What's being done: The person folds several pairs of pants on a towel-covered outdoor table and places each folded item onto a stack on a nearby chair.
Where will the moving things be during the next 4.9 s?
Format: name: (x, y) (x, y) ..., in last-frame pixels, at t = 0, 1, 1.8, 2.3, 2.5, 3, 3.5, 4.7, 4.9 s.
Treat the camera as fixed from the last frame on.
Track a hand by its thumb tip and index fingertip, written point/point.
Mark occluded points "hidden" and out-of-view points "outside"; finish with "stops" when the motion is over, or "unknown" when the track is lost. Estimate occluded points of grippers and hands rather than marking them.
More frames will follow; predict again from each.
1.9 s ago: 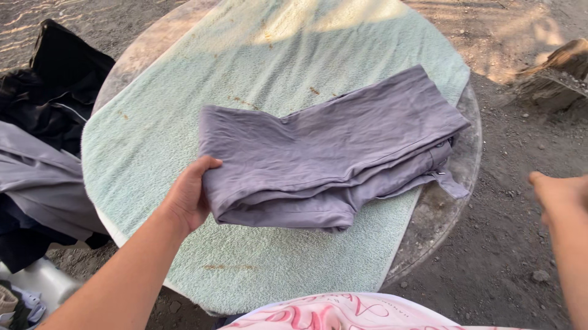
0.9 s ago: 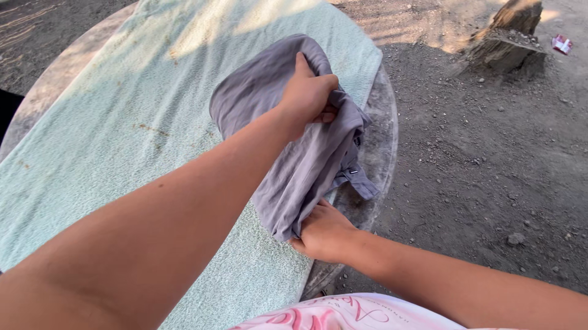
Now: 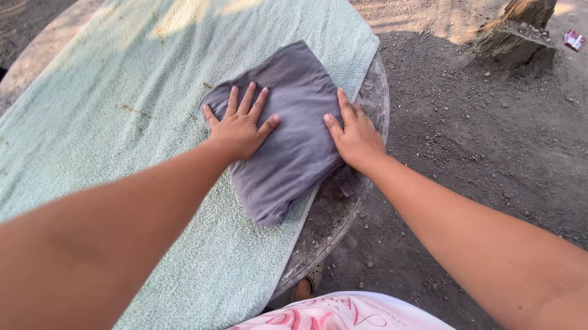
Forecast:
gray-purple cotton pants: (280, 133) (80, 256) outside outside outside outside outside stops
left hand: (279, 119)/(265, 90) (29, 294)/(87, 267) outside outside outside outside outside outside outside
right hand: (326, 117)/(343, 92) (145, 228)/(174, 214) outside outside outside outside outside (19, 195)/(37, 184) outside

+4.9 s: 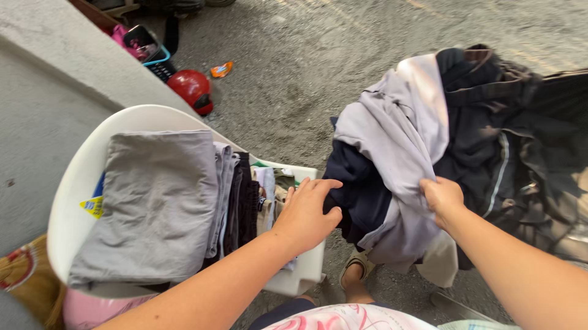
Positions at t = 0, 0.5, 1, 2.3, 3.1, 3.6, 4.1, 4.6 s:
light lavender dress pants: (402, 151) (306, 259) outside outside outside outside outside outside
left hand: (338, 211)/(336, 184) (306, 204)/(335, 216) outside outside outside outside outside outside
right hand: (422, 187)/(421, 186) (303, 308)/(284, 295) outside outside outside unknown

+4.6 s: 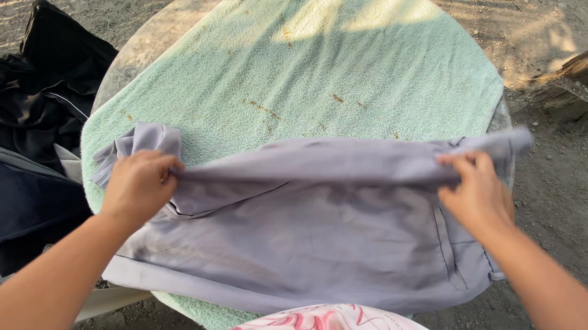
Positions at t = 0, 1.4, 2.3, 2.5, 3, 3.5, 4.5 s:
light lavender dress pants: (308, 215) (290, 228) (283, 144) (295, 57) (289, 163) (287, 162) (271, 169)
left hand: (171, 177)/(180, 170) (81, 275)/(92, 276) (27, 113)/outside (11, 53)/outside (128, 183)/(131, 191) (138, 117)/(122, 108) (50, 193)/(54, 185)
right hand: (446, 190)/(444, 164) (465, 293)/(483, 284) (495, 108)/(483, 110) (578, 64)/(551, 63) (444, 220)/(455, 206) (303, 155)/(309, 137) (295, 186)/(304, 155)

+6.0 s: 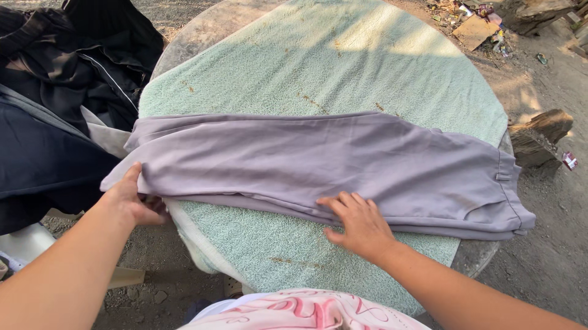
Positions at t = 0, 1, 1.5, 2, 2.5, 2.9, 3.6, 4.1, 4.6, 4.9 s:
light lavender dress pants: (322, 170) (317, 166) (328, 171) (410, 180) (426, 184) (402, 178) (354, 178) (346, 176) (307, 193) (219, 224)
left hand: (139, 168)/(155, 188) (144, 157)/(151, 180) (98, 112)/(112, 105) (476, 214)/(462, 165) (347, 177)/(315, 170) (337, 141)/(314, 138) (380, 150)/(364, 123) (328, 186)/(295, 170) (268, 224)/(260, 223) (147, 274)/(156, 243)
right hand: (329, 236)/(319, 201) (329, 233)/(327, 209) (390, 235)/(401, 210) (503, 197)/(473, 195) (510, 205)/(536, 198) (487, 200)/(502, 187) (414, 207)/(408, 188) (412, 178)/(402, 180) (349, 205)/(342, 204) (269, 217)/(272, 210)

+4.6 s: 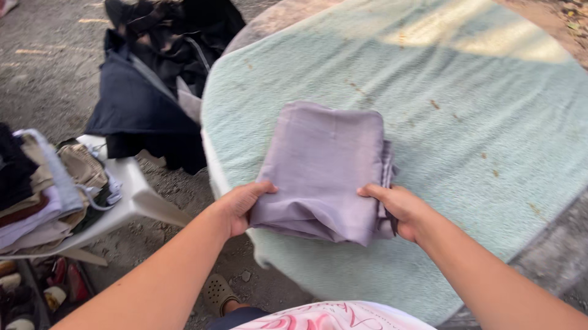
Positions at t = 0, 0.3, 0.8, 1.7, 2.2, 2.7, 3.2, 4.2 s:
light lavender dress pants: (323, 172) (229, 172) outside outside outside stops
navy blue pants: (136, 103) (136, 103) (136, 103) (136, 103) (136, 103) (136, 103) (117, 31) (159, 143)
left hand: (277, 188)/(276, 190) (166, 189)/(183, 173) outside outside (24, 41)/outside (73, 38)/(58, 29) (107, 58)/(61, 21) (142, 172)/(144, 133)
right hand: (360, 191)/(359, 193) (274, 177)/(284, 176) outside (14, 128)/(6, 112) (130, 65)/(144, 65) (178, 75)/(203, 74) outside (107, 113)/(105, 81)

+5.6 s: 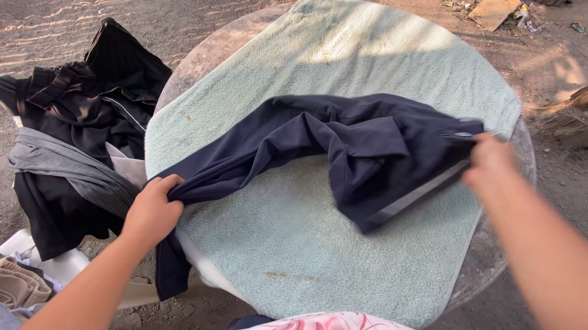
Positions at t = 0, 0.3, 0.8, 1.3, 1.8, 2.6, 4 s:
navy blue pants: (326, 151) (344, 187) (359, 186) (357, 111) (347, 105) (372, 141) (351, 132)
left hand: (177, 203)/(183, 186) (213, 262)/(211, 220) (197, 196)/(195, 177) (260, 179)/(259, 186) (216, 171)/(219, 177) (146, 251)/(144, 250) (359, 135)/(378, 162)
right hand: (474, 134)/(472, 132) (512, 171)/(543, 165) (512, 193)/(506, 193) (470, 139)/(463, 148) (483, 86)/(471, 84) (536, 148)/(530, 148) (472, 163)/(459, 179)

